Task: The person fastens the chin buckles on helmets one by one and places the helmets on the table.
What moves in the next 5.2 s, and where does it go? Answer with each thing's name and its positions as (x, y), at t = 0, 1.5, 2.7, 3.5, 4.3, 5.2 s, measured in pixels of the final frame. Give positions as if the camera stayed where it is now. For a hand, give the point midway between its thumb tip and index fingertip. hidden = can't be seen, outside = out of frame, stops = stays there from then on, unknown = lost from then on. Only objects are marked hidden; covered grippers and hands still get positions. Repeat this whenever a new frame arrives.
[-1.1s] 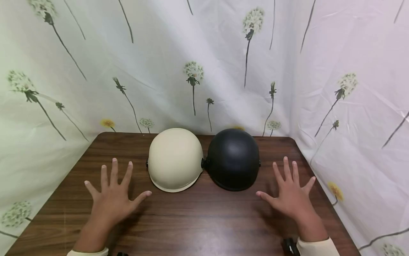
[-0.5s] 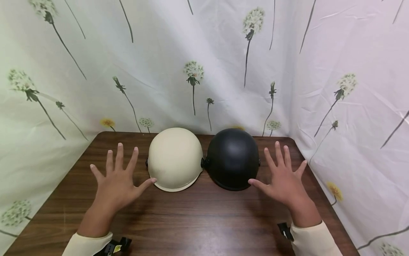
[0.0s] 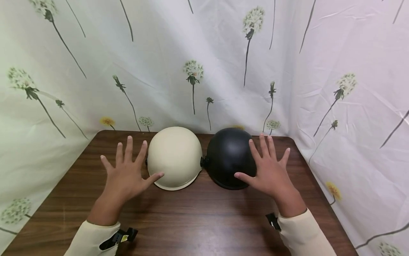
left hand: (146, 157) (151, 154) (153, 157) (156, 157) (160, 154) (152, 158)
right hand: (235, 156) (186, 154) (178, 160) (173, 161) (174, 157) (167, 159)

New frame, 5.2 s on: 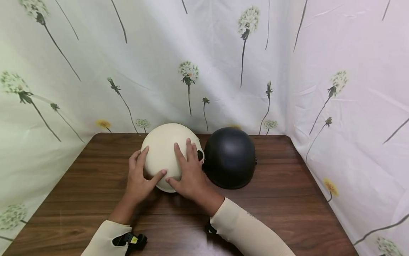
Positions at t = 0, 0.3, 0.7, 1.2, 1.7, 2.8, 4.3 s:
cream helmet: (173, 156) (173, 155) (172, 154) (167, 153) (162, 153) (160, 152) (168, 150)
left hand: (149, 159) (147, 160) (143, 159) (139, 156) (133, 156) (138, 154) (141, 159)
right hand: (163, 160) (161, 161) (158, 163) (157, 168) stops

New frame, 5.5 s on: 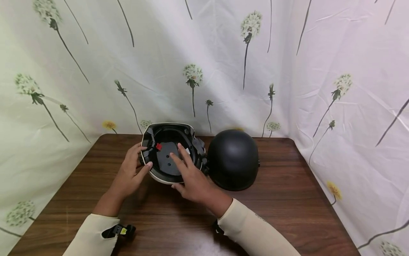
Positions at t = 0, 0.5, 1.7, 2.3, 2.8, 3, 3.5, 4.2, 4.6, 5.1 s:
left hand: (141, 155) (135, 158) (136, 161) (139, 166) (141, 163) (142, 160) (148, 153) stops
right hand: (163, 169) (169, 171) (177, 166) (181, 171) (184, 170) (185, 169) (190, 166) (194, 164) (198, 163) (200, 162)

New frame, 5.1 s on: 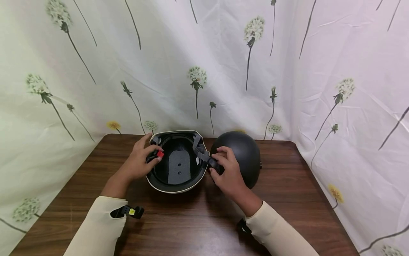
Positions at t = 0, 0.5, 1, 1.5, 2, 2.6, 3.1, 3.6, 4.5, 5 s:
right hand: (203, 162) (205, 163) (203, 158) (198, 163) (201, 157) (198, 162) (199, 165) (200, 179) (191, 169) (189, 162)

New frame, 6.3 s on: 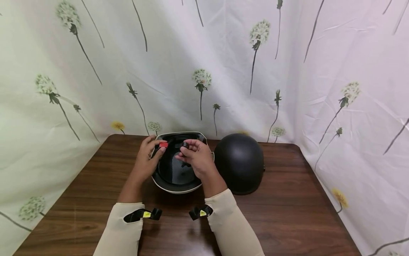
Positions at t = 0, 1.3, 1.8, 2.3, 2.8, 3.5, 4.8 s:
right hand: (174, 145) (166, 150) (166, 150) (164, 151) (162, 153) (160, 155) (171, 148)

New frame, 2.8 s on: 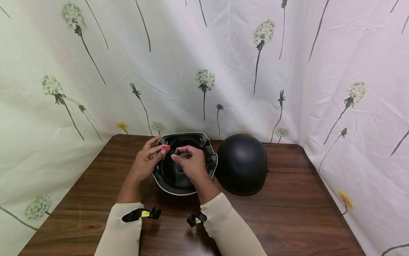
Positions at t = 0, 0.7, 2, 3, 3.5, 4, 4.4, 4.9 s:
cream helmet: (184, 164) (185, 164) (184, 163) (184, 162) (184, 161) (187, 162) (190, 163) (196, 162)
left hand: (158, 149) (160, 153) (158, 148) (158, 152) (159, 154) (163, 159) (166, 161) (171, 162)
right hand: (165, 153) (164, 155) (174, 148) (192, 140) (187, 140) (179, 141) (173, 143) (179, 141)

